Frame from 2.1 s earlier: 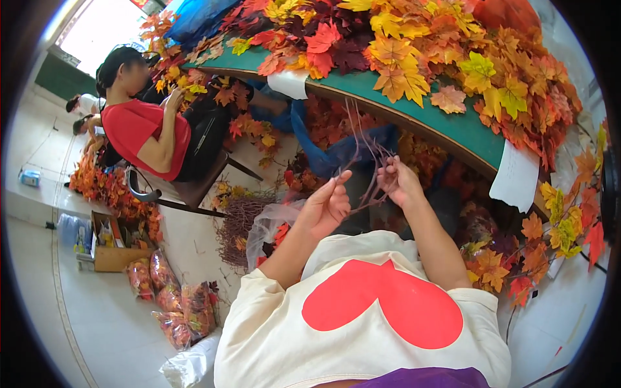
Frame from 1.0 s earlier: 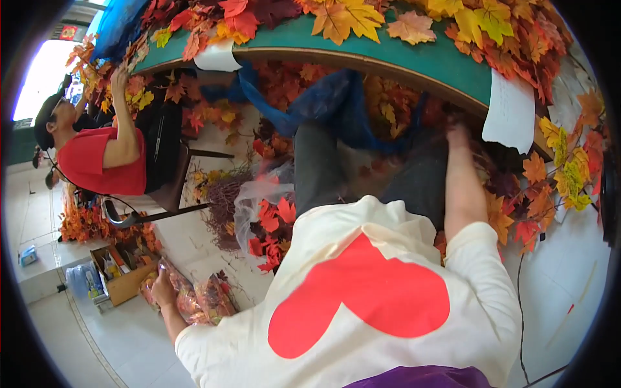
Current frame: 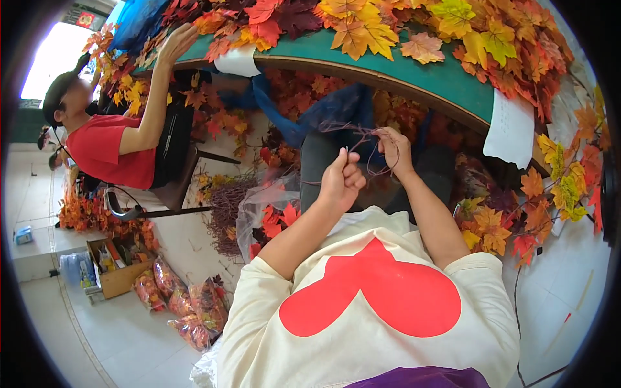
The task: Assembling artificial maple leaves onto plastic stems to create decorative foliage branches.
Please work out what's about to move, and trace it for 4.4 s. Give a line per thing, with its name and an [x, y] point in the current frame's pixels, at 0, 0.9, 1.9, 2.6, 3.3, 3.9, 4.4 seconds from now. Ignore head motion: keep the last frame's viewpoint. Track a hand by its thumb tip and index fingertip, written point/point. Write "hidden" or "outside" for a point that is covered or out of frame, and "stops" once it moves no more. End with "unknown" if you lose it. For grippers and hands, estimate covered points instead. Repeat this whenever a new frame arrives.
brown branched plastic stem: [364, 145] [356, 184] [350, 146] [346, 142] [329, 196] [344, 140] [353, 133]
left hand: [344, 149]/[353, 157] [281, 232]/[278, 251] [365, 172]/[360, 158] [346, 147]/[353, 154] [222, 192]/[235, 199] [252, 214]/[247, 213] [296, 177]/[295, 179]
right hand: [379, 131]/[374, 133] [425, 121]/[423, 115] [371, 162]/[376, 134] [358, 150]/[350, 154] [415, 132]/[421, 136] [419, 125]/[411, 126] [426, 144]/[418, 147]

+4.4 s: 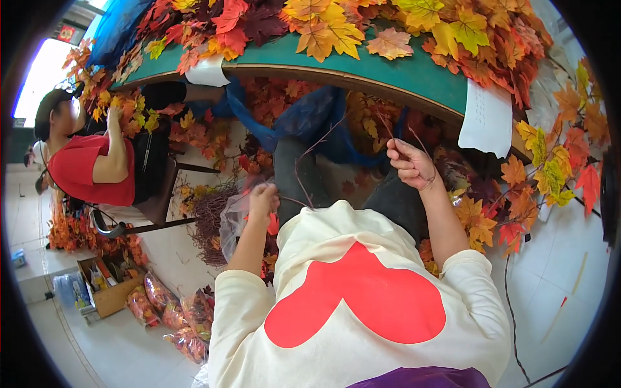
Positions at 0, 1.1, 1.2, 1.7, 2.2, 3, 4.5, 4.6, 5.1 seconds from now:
brown branched plastic stem: [325, 136] [298, 108] [260, 127] [284, 111] [349, 151] [355, 138] [331, 163] [333, 159] [329, 131]
left hand: [273, 184]/[272, 185] [190, 167]/[187, 170] [200, 167]/[196, 171] [340, 173]/[336, 171] [312, 220]/[304, 202] [286, 220]/[283, 215] unknown
right hand: [400, 142]/[391, 145] [401, 134]/[396, 132] [393, 130]/[389, 124] [310, 141]/[289, 121] [347, 151]/[328, 150] [358, 158]/[347, 162] [340, 183]/[341, 186] [340, 180]/[340, 184] [331, 152]/[333, 158]

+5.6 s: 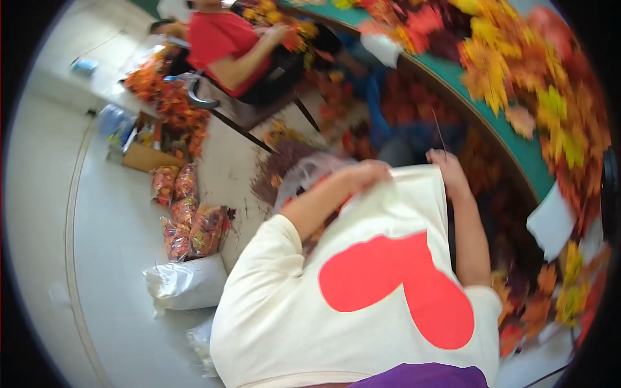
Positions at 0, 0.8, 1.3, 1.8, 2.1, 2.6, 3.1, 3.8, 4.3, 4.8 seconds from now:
brown branched plastic stem: [440, 136] [432, 149] [431, 151] [432, 151] [439, 156] [448, 136] [444, 139] [407, 142] [382, 154] [381, 148]
left hand: [389, 181]/[393, 179] [381, 178]/[392, 167] [380, 185]/[393, 181] [391, 182]/[403, 176] [404, 185]/[411, 182] [393, 155]/[400, 153] [391, 154]/[397, 151] [384, 114]/[387, 98] [337, 103]/[349, 102] [334, 100]/[347, 99]
right hand: [431, 151]/[428, 160] [422, 163]/[420, 169] [419, 167]/[417, 172] [421, 165]/[417, 171] [426, 168]/[424, 174] [446, 138]/[422, 142] [445, 147]/[413, 157] [429, 179]/[420, 185] [424, 178]/[428, 176] [430, 194]/[434, 191]

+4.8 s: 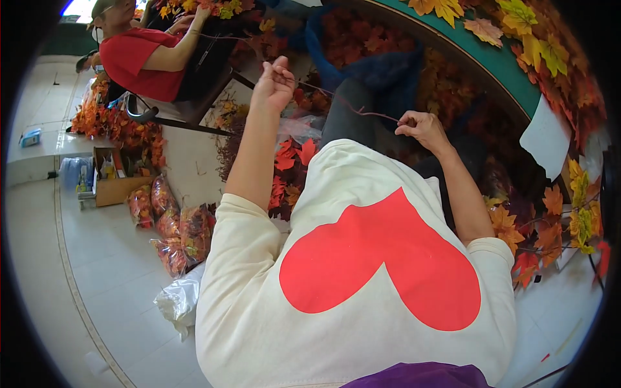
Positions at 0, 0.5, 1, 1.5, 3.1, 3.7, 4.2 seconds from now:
brown branched plastic stem: [330, 95] [338, 78] [400, 51] [512, 103] [509, 75] [504, 71] [542, 75]
coral and orange maple leaf sprig: hidden hidden hidden hidden [575, 112] [579, 102] [556, 100]
left hand: [262, 61]/[276, 55] [333, 61]/[352, 65] [399, 56]/[419, 76] [488, 110]/[484, 135] [515, 76]/[516, 77] [510, 76]/[512, 79] [540, 79]/[543, 80]
right hand: [400, 130]/[404, 125] [410, 154]/[406, 123] [425, 121]/[426, 103] [522, 106]/[521, 88] [576, 124]/[581, 125] [577, 120]/[580, 113] [564, 105]/[564, 102]

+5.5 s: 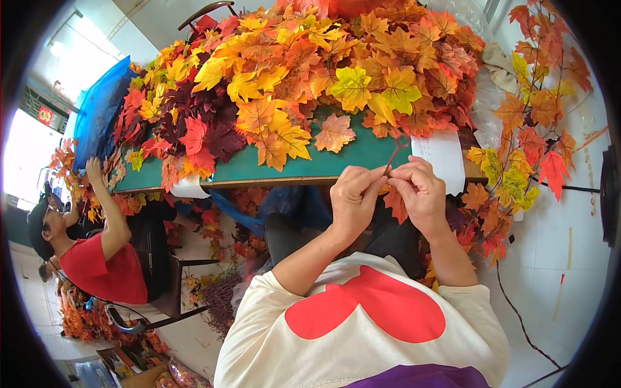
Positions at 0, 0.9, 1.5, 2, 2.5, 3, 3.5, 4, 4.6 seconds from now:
brown branched plastic stem: [386, 173] [338, 174] [368, 179] [355, 170] [362, 171] [364, 171] [364, 171] [365, 172] [369, 168]
coral and orange maple leaf sprig: [395, 197] [366, 148] [385, 126] [376, 130] [365, 133] [369, 132] [373, 134] [378, 137] [394, 154]
yellow-green maple leaf sprig: [376, 92] [366, 92] [390, 209] [381, 199] [384, 203] stops
left hand: [381, 178]/[384, 167] [343, 170]/[342, 162] [364, 152]/[364, 147] [357, 160]/[357, 157] [357, 159]/[356, 156] [359, 159]/[358, 155] [361, 158]/[358, 154] [361, 160]/[359, 156] [369, 163]/[366, 162]
right hand: [393, 177]/[397, 176] [383, 88]/[385, 83] [381, 189]/[386, 188] [379, 174]/[380, 169] [381, 175]/[382, 170] [380, 177]/[381, 173] [382, 175]/[383, 172] [383, 177]/[385, 175] [383, 176]/[382, 167]

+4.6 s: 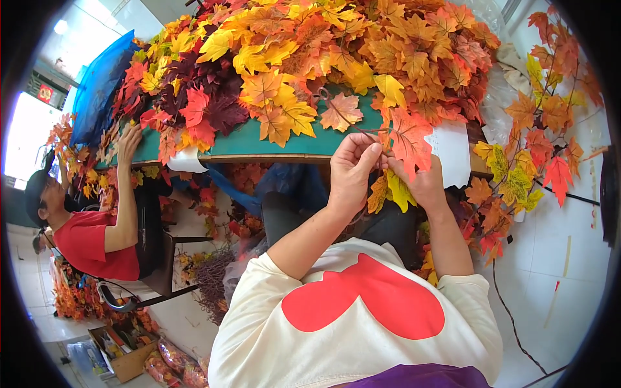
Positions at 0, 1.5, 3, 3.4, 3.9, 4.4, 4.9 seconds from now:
brown branched plastic stem: [376, 150] [373, 157] [369, 154] [368, 155] [355, 145] [356, 145] [330, 125]
coral and orange maple leaf sprig: [404, 139] [382, 167] [383, 132] [377, 129] [346, 114] [348, 118] [312, 101]
yellow-green maple leaf sprig: [391, 189] [394, 189] [387, 117] [381, 114] [334, 127] [335, 126] [324, 121]
orange maple leaf sprig: [409, 41] [409, 41] [420, 33] [416, 29] [443, 28] [423, 8] [423, 12]
left hand: [377, 145]/[374, 144] [377, 158]/[373, 158] [368, 153]/[372, 153] [367, 155]/[370, 150] [356, 145]/[358, 140] [356, 146]/[357, 141] [332, 125]/[332, 121]
right hand: [390, 160]/[390, 150] [391, 165]/[395, 159] [420, 47]/[425, 56] [418, 42]/[419, 46] [447, 35]/[445, 34] [425, 14]/[423, 12] [443, 25]/[440, 23]

